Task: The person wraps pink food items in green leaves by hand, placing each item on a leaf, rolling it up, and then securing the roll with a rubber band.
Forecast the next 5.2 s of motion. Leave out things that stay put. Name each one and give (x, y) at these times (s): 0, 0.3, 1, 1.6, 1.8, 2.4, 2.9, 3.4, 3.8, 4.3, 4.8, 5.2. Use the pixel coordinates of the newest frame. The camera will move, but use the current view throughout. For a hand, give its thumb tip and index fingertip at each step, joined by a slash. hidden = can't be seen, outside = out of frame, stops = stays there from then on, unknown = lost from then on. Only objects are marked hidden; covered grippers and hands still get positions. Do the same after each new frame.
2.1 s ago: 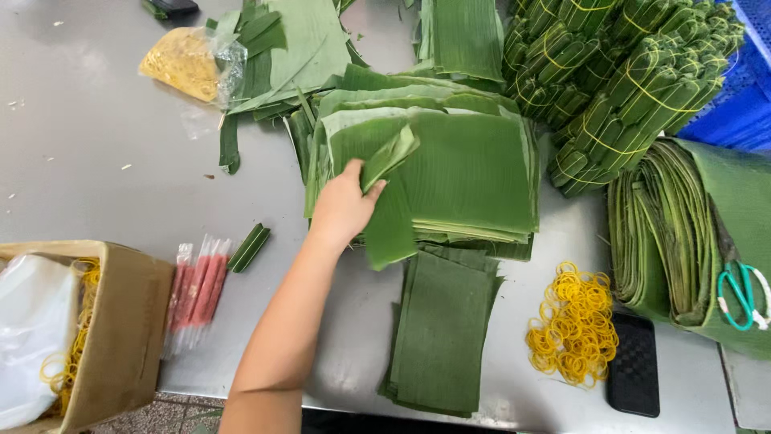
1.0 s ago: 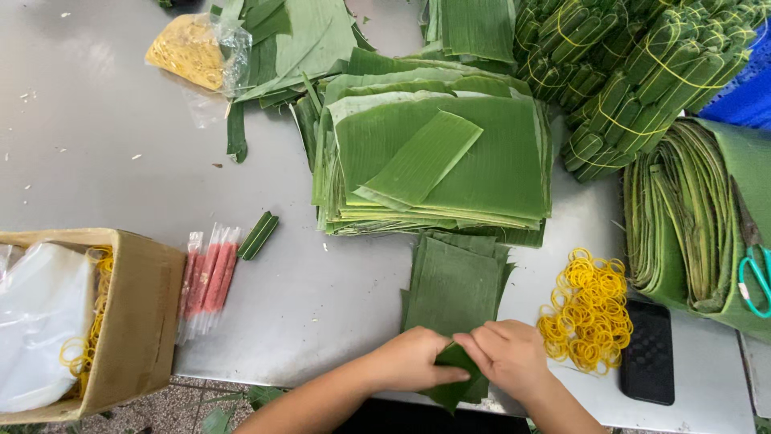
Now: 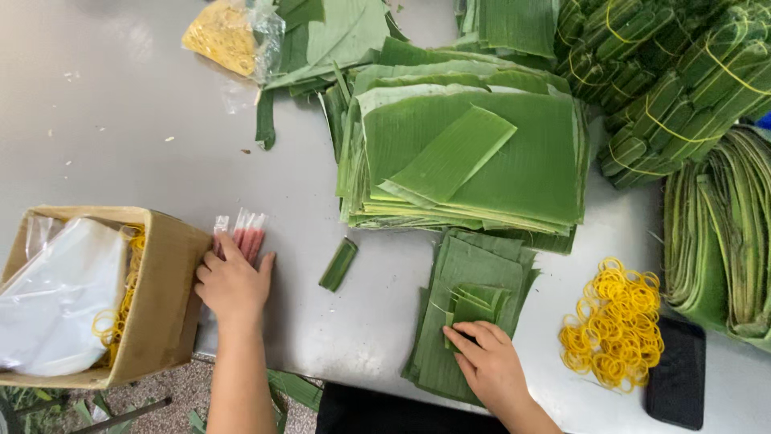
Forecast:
folded green leaf pieces: (475, 313) (475, 314) (480, 317) (479, 313) (479, 313) (479, 309) (483, 306) (462, 337) hidden hidden hidden hidden
bunch of wrapped pink sticks: (240, 241) (255, 243) (321, 232) (317, 239) stops
dark green leaf wrapper: (472, 275) (472, 275) (472, 275) (472, 275) (472, 275) (472, 275) (472, 275) (472, 275) (489, 329) (492, 329) (494, 304) (492, 296)
left hand: (270, 258)/(216, 240) (275, 258)/(228, 255) (322, 225)/(313, 224) (442, 309)/(450, 318) (445, 320)/(435, 324) (470, 335)/(467, 319) (475, 312)/(474, 299) (451, 385)/(454, 376) (466, 335)/(470, 322) (467, 335)/(464, 318) (472, 314)/(475, 293) (468, 306)/(469, 285)
right hand: (456, 353)/(446, 328) (456, 353)/(447, 329) (456, 360)/(453, 333) (498, 339)/(490, 353) (497, 341)/(501, 358) (482, 342)/(484, 326) (487, 319)/(491, 301) (475, 353)/(474, 328) (477, 351)/(478, 331) (478, 341)/(482, 319) (486, 320)/(486, 294) (485, 310)/(488, 285)

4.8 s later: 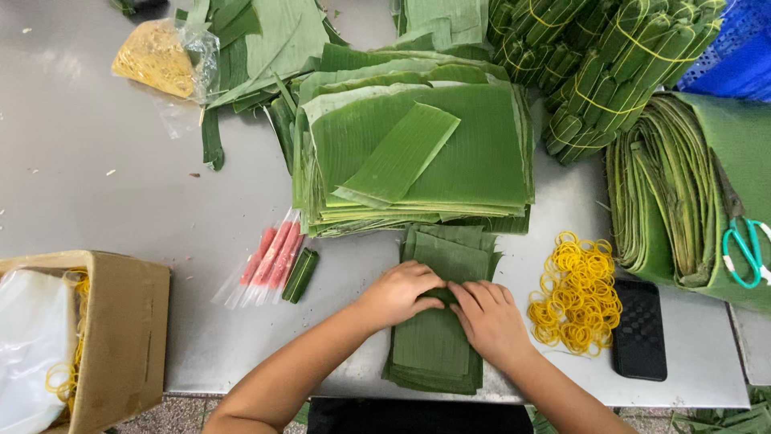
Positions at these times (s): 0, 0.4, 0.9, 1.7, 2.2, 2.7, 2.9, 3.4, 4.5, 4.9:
dark green leaf wrapper: (443, 295) (445, 288) (446, 265) (462, 320) (445, 311) (454, 335) (461, 349) (468, 341) (452, 328) (438, 339)
yellow rubber band: hidden hidden hidden hidden hidden hidden hidden hidden (604, 290) (469, 297)
left hand: (441, 306)/(441, 285) (437, 299)/(436, 279) (439, 278)/(439, 253) (455, 324)/(463, 305) (457, 338)/(446, 272) (439, 331)/(480, 320) (457, 337)/(477, 324) (447, 373)/(480, 310) (462, 372)/(455, 284) (431, 381)/(450, 292)
right hand: (455, 311)/(451, 285) (453, 301)/(452, 276) (452, 281)/(453, 252) (461, 365)/(455, 298) (463, 334)/(455, 288) (459, 339)/(454, 322) (453, 345)/(456, 318) (490, 318)/(479, 312) (585, 277)/(589, 274) (480, 297)/(474, 298)

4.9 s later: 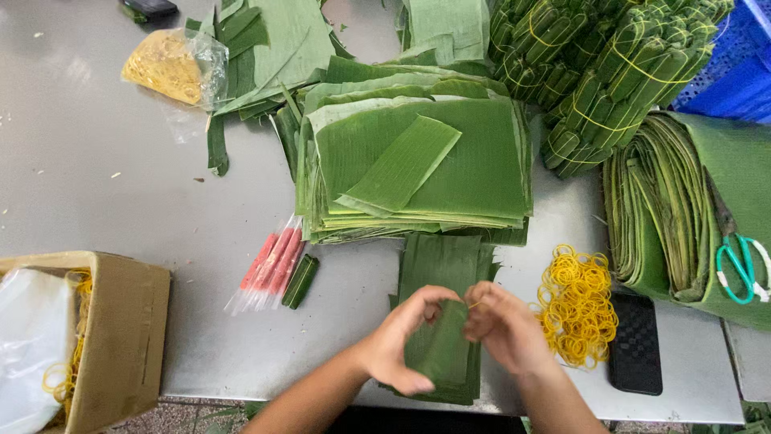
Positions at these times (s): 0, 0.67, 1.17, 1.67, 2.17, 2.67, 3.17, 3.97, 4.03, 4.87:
narrow green leaf strip: (402, 164) (402, 164) (402, 164) (402, 164) (401, 165) (360, 245) (292, 259) (313, 228) (320, 233) (283, 220)
large green leaf sheet: (442, 164) (442, 164) (442, 164) (442, 164) (442, 164) (442, 164) (422, 160) (419, 169) (412, 178) (424, 165)
dark green leaf wrapper: (443, 341) (392, 270) (423, 317) (405, 338) (314, 298) (285, 309) stops
yellow rubber band: (470, 303) (422, 302) (433, 318) (412, 335) hidden hidden hidden hidden hidden hidden
left hand: (433, 385)/(452, 297) (395, 284)/(408, 250) (449, 350)/(423, 274) (416, 384)/(430, 295) (338, 325)/(333, 271) (375, 282)/(375, 246) (319, 273)/(325, 234) (307, 223)/(338, 216) (314, 216)/(345, 213) (307, 223)/(312, 205)
right hand: (481, 302)/(474, 303) (438, 345)/(440, 338) (457, 328)/(432, 299) (441, 308)/(427, 311) (393, 218)/(392, 197) (394, 268)/(387, 258) (402, 221)/(407, 191) (437, 222)/(432, 213) (433, 242)/(427, 228) (415, 213)/(407, 199)

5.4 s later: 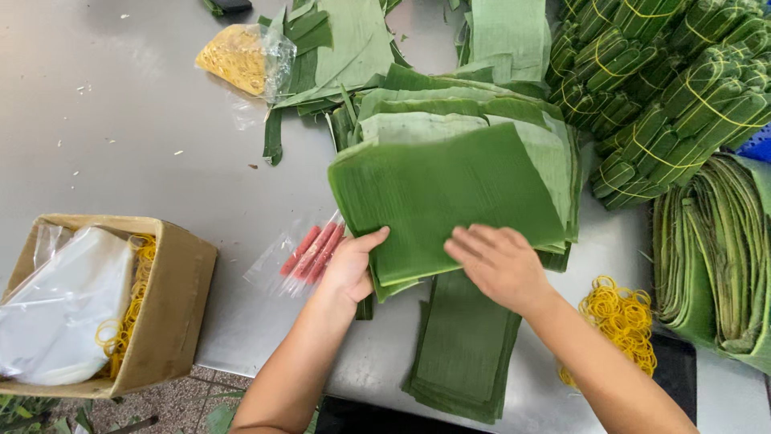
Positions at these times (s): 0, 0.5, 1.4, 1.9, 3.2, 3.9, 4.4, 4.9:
narrow green leaf strip: (359, 223) (244, 223) (464, 331) (451, 340) (472, 321) (471, 312) (476, 309) (479, 299)
large green leaf sheet: (448, 199) (523, 186) (494, 183) stops
wrapped pink stick: hidden hidden hidden hidden (452, 318) (462, 329) hidden hidden
left hand: (385, 229)/(396, 217) (277, 230)/(284, 215) (469, 341)/(469, 340) (402, 318)/(398, 308) (440, 315)/(447, 306) (454, 334)/(446, 322) (467, 318)/(466, 309) (467, 332)/(468, 319)
right hand: (476, 260)/(453, 238) (560, 228)/(546, 189) (468, 335)/(477, 316) (474, 338)/(468, 317) (482, 339)/(472, 330) (473, 350)/(481, 326) (478, 332)/(484, 314) (487, 319)/(486, 300)

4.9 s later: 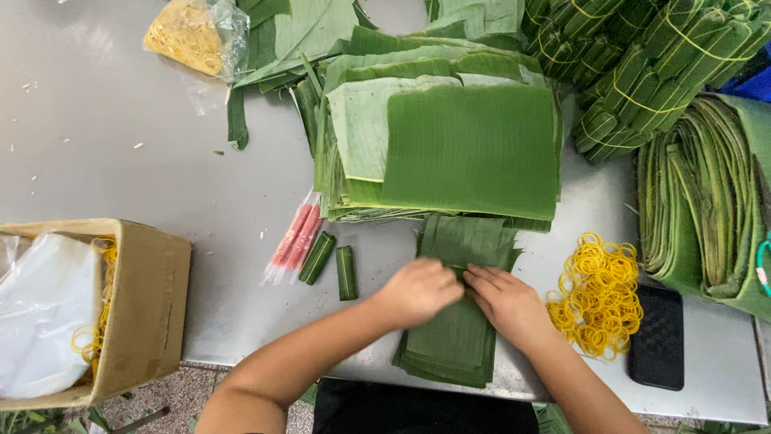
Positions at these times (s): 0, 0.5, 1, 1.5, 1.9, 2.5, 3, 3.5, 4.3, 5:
narrow green leaf strip: (460, 276) (437, 315) hidden hidden hidden hidden hidden hidden hidden hidden
dark green leaf wrapper: (452, 325) (452, 325) (450, 317) (451, 291) (451, 268) (448, 256) (448, 299) (468, 318) (462, 347) (471, 353)
left hand: (450, 310)/(450, 298) (425, 355)/(432, 338) (440, 329)/(439, 311) (443, 299)/(442, 286) (446, 277)/(445, 263) (440, 270)/(440, 244) (449, 301)/(459, 273) (450, 365)/(453, 268) (454, 350)/(480, 304) (453, 385)/(479, 309)
right hand: (470, 296)/(468, 277) (456, 346)/(454, 317) (455, 336)/(455, 310) (457, 312)/(457, 288) (458, 288)/(456, 266) (458, 273)/(456, 248) (468, 330)/(474, 272) (477, 359)/(468, 288) (457, 355)/(453, 328) (486, 316)/(471, 308)

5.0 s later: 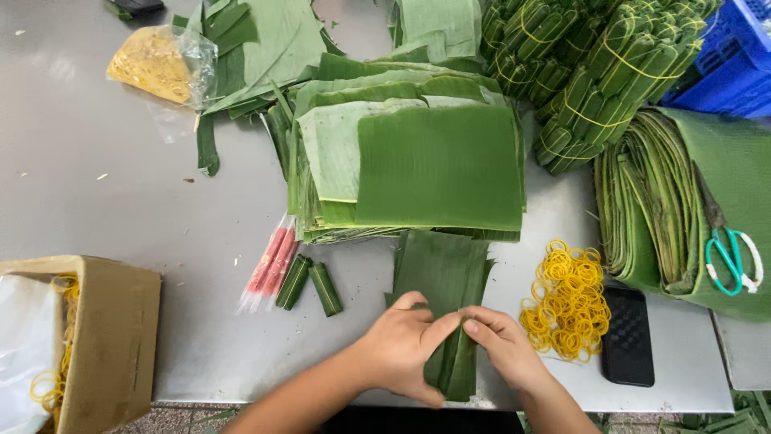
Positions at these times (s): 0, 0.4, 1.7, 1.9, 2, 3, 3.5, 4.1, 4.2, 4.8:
large green leaf sheet: (440, 168) (440, 168) (440, 168) (440, 168) (440, 168) (440, 168) (440, 168) (440, 168) (440, 168) (509, 122)
dark green leaf wrapper: (453, 359) (458, 350) (420, 309) (412, 295) (407, 293) (414, 298) (416, 311) (394, 335) (382, 347) (327, 288)
yellow rubber band: hidden hidden (448, 302) (431, 305) (426, 310) (421, 312) (418, 314) (387, 334) (383, 346) hidden
left hand: (437, 392)/(458, 315) (441, 378)/(469, 315) (412, 342)/(430, 280) (407, 325)/(415, 266) (401, 322)/(417, 268) (407, 315)/(416, 265) (437, 343)/(400, 273) (391, 391)/(411, 294) (376, 397)/(396, 296) (341, 303)/(298, 255)
right hand: (466, 321)/(451, 315) (472, 331)/(464, 320) (454, 311)/(450, 311) (439, 312)/(440, 309) (436, 311)/(438, 308) (427, 350)/(427, 339) (445, 313)/(425, 287) (424, 305)/(406, 310) (413, 301)/(402, 309) (512, 194)/(510, 185)

